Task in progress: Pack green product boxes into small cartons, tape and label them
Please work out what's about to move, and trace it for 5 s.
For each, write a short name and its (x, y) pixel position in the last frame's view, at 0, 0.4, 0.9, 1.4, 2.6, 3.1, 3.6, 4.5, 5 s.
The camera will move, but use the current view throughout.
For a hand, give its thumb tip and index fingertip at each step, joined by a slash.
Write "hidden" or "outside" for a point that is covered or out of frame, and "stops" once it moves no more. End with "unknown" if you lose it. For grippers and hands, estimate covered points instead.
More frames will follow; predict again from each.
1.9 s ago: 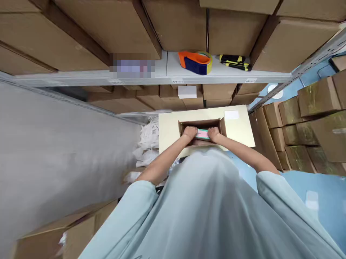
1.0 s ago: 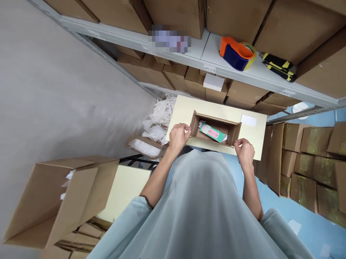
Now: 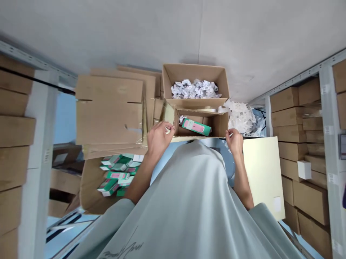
small brown cardboard carton: (201, 124) (191, 120) (190, 119) (190, 115) (191, 115) (191, 113) (190, 115) stops
green and pink product box: (196, 127) (182, 120) (180, 111) stops
crumpled white paper wad: hidden hidden hidden hidden hidden (196, 82) (188, 113) (190, 117) (190, 117)
left hand: (172, 128)/(172, 129) (162, 126)/(163, 127) (178, 113)/(179, 104) (176, 103)/(179, 102) stops
right hand: (227, 131)/(226, 133) (218, 124)/(218, 125) (216, 92)/(216, 92) unknown

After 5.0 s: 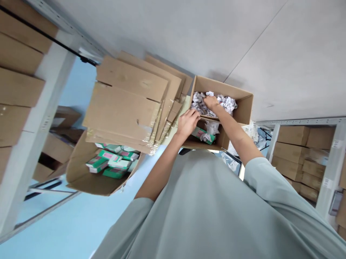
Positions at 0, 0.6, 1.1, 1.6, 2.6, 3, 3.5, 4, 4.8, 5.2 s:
small brown cardboard carton: (206, 134) (207, 135) (205, 135) (228, 163) (264, 224) (268, 225) (263, 220) (263, 219) stops
green and pink product box: (202, 135) (202, 135) (204, 138) (227, 163) (262, 224) (263, 225) hidden hidden hidden hidden
crumpled white paper filler: (212, 127) (212, 127) (213, 130) (231, 159) (267, 222) (269, 224) hidden hidden hidden hidden
crumpled white paper wad: (207, 137) (199, 133) (192, 129) (223, 150) (268, 214) (269, 214) hidden hidden hidden hidden
crumpled white paper wad: (209, 96) (207, 137) (203, 137) (227, 155) (266, 218) (267, 219) hidden hidden hidden hidden
left hand: (199, 118)/(200, 118) (192, 123)/(192, 112) (183, 138)/(178, 132) (212, 149)/(212, 146) (265, 205)/(264, 203) (265, 214)/(267, 209) (261, 206)/(265, 204) (264, 207)/(262, 205) stops
right hand: (204, 104)/(203, 99) (208, 138)/(206, 133) (224, 143)/(226, 142) (236, 183)/(229, 184) (260, 239)/(254, 235) (273, 233)/(270, 231) (264, 231)/(259, 229) (262, 231)/(257, 228) stops

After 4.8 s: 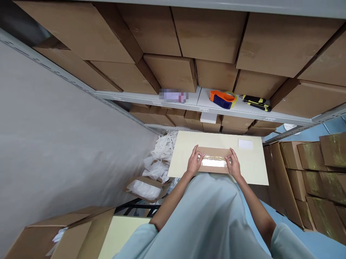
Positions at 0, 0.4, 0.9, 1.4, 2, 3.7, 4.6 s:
orange and blue tape dispenser: (223, 99) (223, 99) (223, 99) (221, 97) (211, 146) (222, 167) (212, 157)
left hand: (203, 155)/(202, 157) (202, 155)/(201, 157) (208, 140)/(209, 140) (215, 124)/(217, 123) (203, 159)/(203, 157) (186, 157)/(185, 158) (192, 155)/(192, 157)
right hand: (226, 157)/(227, 160) (226, 157)/(227, 160) (224, 127)/(221, 126) (223, 104)/(225, 99) (205, 157)/(205, 149) (220, 176)/(225, 174) (209, 161)/(219, 162)

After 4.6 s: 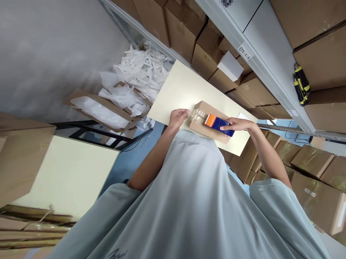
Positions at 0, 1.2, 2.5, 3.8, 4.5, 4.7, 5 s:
orange and blue tape dispenser: (219, 125) (255, 145) (273, 75) (276, 56) stops
left hand: (192, 111)/(189, 112) (198, 114)/(194, 114) (261, 87)/(269, 74) (199, 115)/(185, 106) (199, 114)/(185, 102) (188, 108)/(186, 106) (185, 106)/(186, 104)
right hand: (220, 131)/(225, 134) (257, 152)/(258, 156) (274, 91)/(277, 83) (214, 121)/(223, 119) (219, 122)/(224, 119) (226, 127)/(222, 121) (227, 127)/(221, 126)

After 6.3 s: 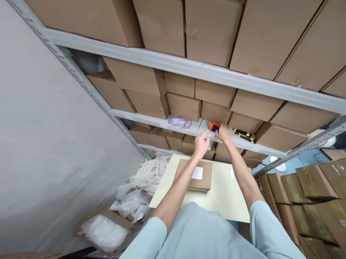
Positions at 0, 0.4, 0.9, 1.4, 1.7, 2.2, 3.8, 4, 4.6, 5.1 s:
small brown cardboard carton: (194, 175) (194, 175) (194, 175) (194, 175) (194, 175) (194, 175) (194, 175) (197, 172) (206, 164) (203, 164)
orange and blue tape dispenser: (216, 127) (217, 133) (214, 170) (213, 189) (218, 197) (241, 226) (223, 190) (223, 192) (239, 188) (222, 172)
left hand: (208, 135)/(210, 131) (208, 152)/(209, 148) (210, 183)/(210, 182) (211, 182)/(209, 179) (212, 201)/(213, 200) (209, 251)/(207, 249) (201, 187)/(193, 190) unknown
right hand: (217, 131)/(220, 127) (217, 139)/(218, 136) (212, 177)/(208, 174) (212, 203)/(214, 198) (220, 211)/(220, 207) (248, 246)/(249, 243) (224, 198)/(224, 193) (225, 199)/(225, 196) (239, 190)/(236, 189) (226, 176)/(222, 172)

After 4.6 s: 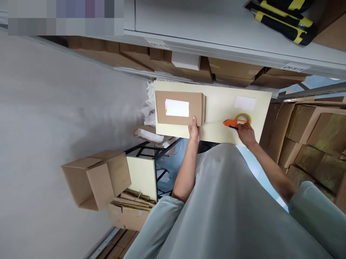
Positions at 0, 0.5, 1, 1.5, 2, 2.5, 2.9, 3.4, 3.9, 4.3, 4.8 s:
small brown cardboard carton: (180, 109) (175, 109) (171, 108) (172, 108) (172, 109) (181, 116) (183, 116) (182, 116) (176, 126) (178, 125) (181, 127)
orange and blue tape dispenser: (238, 122) (220, 103) (226, 122) (210, 88) (206, 108) (196, 132) (220, 131) (213, 97) (204, 127) (206, 132) (212, 108)
left hand: (193, 115)/(195, 116) (187, 116)/(187, 117) (180, 119)/(179, 118) (180, 118)/(179, 119) (174, 126)/(167, 115) (172, 115)/(162, 109) (173, 114)/(162, 109) (172, 115)/(162, 109) (192, 112)/(188, 104) (194, 121)/(189, 112) (198, 128)/(197, 119)
right hand: (237, 126)/(234, 124) (223, 110)/(219, 104) (229, 127)/(228, 124) (214, 92)/(212, 90) (211, 112)/(208, 109) (201, 138)/(198, 135) (224, 135)/(218, 130) (217, 102)/(214, 98) (209, 131)/(205, 127) (211, 134)/(206, 131) (218, 110)/(215, 109)

